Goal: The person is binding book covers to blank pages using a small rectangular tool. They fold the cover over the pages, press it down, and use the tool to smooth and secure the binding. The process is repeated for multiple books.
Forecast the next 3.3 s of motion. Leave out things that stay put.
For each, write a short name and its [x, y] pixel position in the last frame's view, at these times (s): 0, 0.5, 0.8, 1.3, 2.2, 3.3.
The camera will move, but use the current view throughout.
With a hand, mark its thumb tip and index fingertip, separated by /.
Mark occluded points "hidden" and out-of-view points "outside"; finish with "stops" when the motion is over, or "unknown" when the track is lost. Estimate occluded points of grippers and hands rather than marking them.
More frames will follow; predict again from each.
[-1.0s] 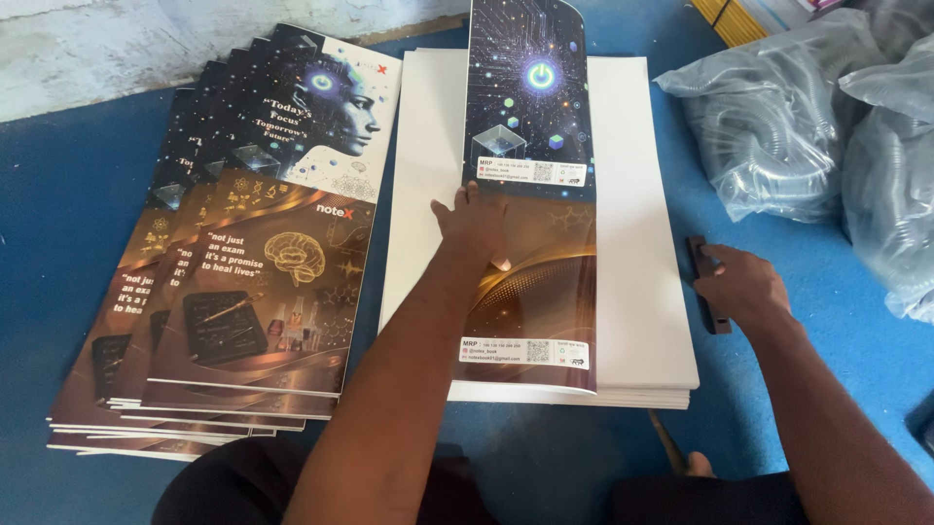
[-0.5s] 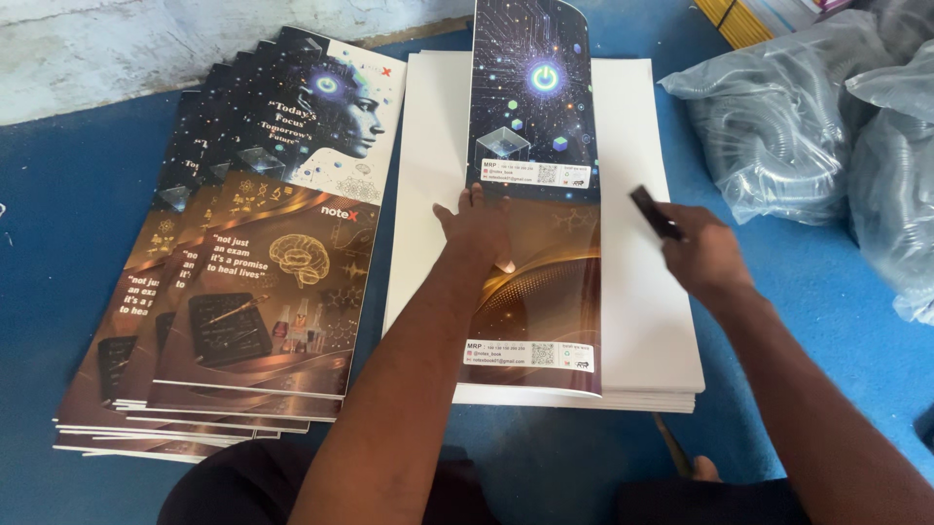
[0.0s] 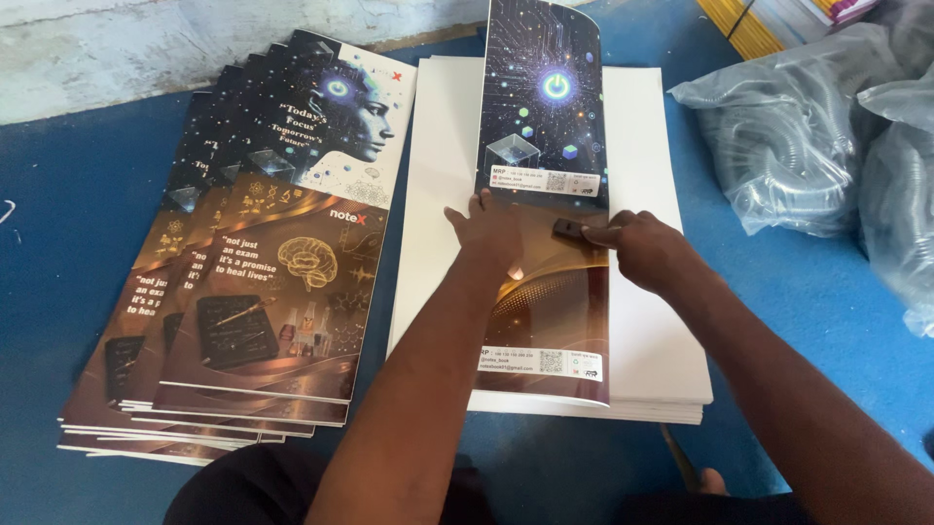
small dark rectangular smoothing tool: [587, 233] [588, 210] [589, 189] [587, 153] [590, 96] [590, 95]
left hand: [517, 276]/[512, 200] [519, 224]/[526, 202] [518, 245]/[529, 200] [519, 244]/[527, 192] [523, 242]/[528, 196] [523, 258]/[528, 191]
right hand: [626, 245]/[584, 231] [624, 231]/[585, 212] [622, 212]/[586, 193] [601, 180]/[584, 150] [612, 114]/[591, 92] [622, 106]/[592, 89]

